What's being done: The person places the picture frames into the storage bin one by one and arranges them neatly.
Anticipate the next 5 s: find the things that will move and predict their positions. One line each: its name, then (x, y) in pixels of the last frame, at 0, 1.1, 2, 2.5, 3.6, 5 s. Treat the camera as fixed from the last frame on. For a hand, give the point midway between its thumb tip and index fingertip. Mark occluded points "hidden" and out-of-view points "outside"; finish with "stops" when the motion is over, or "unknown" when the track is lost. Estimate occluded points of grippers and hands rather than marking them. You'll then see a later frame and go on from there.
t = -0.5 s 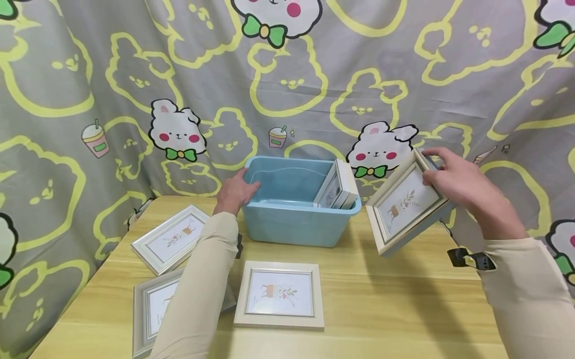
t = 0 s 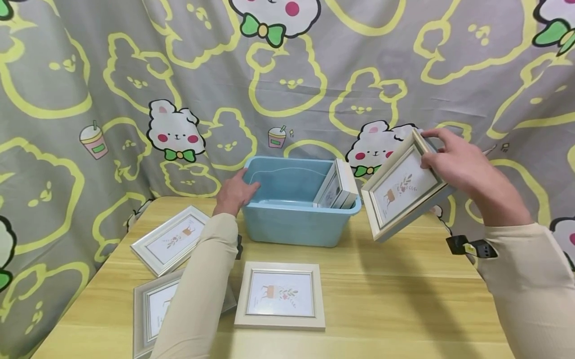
cream picture frame with grey-blue sides: (403, 186) (376, 161) (358, 158) (351, 158) (342, 166) (329, 179)
right hand: (426, 143) (403, 114) (382, 115) (376, 118) (363, 132) (347, 150)

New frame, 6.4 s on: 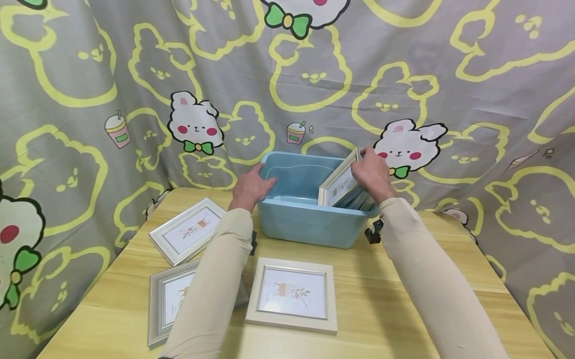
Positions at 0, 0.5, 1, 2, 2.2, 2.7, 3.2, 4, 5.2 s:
right hand: (362, 157) (359, 162) (356, 168) (348, 170) (345, 168) (342, 176) (342, 193) (341, 228) (315, 290)

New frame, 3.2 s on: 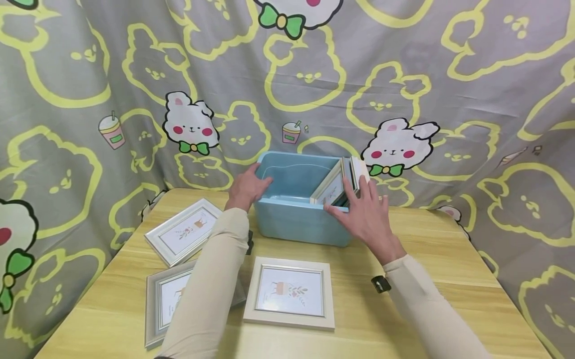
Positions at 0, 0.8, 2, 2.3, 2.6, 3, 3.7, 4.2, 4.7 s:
cream picture frame with plant print: (289, 291) (289, 291) (289, 291) (289, 291) (289, 291) (291, 291) (296, 289) (298, 287) (302, 285)
right hand: (337, 192) (336, 226) (311, 288) (310, 299) (311, 302) (318, 313) (329, 314) (331, 316) (336, 310)

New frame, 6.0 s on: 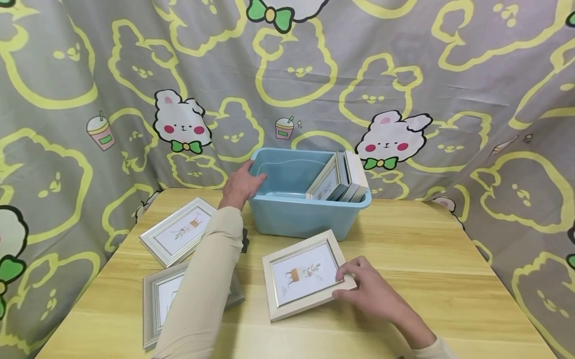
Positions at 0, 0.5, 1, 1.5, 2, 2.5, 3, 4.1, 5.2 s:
cream picture frame with plant print: (306, 274) (314, 270) (318, 268) (324, 268) (328, 270) (327, 271) (323, 271) (323, 271) (332, 266)
right hand: (337, 291) (345, 276) (348, 268) (349, 266) (351, 266) (346, 264) (333, 251) (319, 236) (330, 229)

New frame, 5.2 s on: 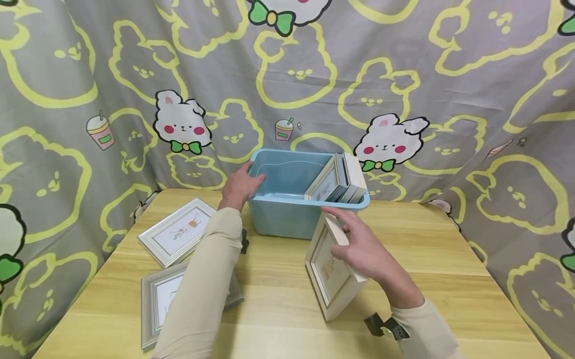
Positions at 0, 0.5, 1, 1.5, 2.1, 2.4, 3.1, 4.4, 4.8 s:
cream picture frame with plant print: (332, 265) (339, 254) (354, 231) (362, 217) (364, 203) (363, 187) (353, 173) (336, 154) (338, 155)
right hand: (329, 229) (337, 216) (351, 190) (365, 174) (374, 148) (374, 132) (367, 122) (353, 110) (357, 111)

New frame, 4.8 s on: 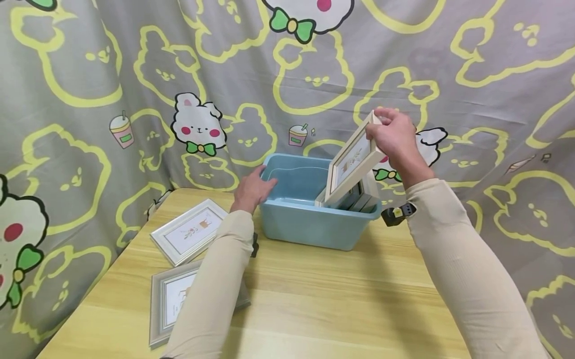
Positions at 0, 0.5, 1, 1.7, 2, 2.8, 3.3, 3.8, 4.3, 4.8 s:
cream picture frame with plant print: (353, 163) (355, 166) (353, 169) (346, 175) (343, 178) (338, 184) (335, 186) (333, 187) (330, 187) (329, 190)
right hand: (374, 119) (374, 128) (370, 133) (362, 144) (360, 147) (354, 154) (350, 157) (349, 157) (346, 160) (343, 171)

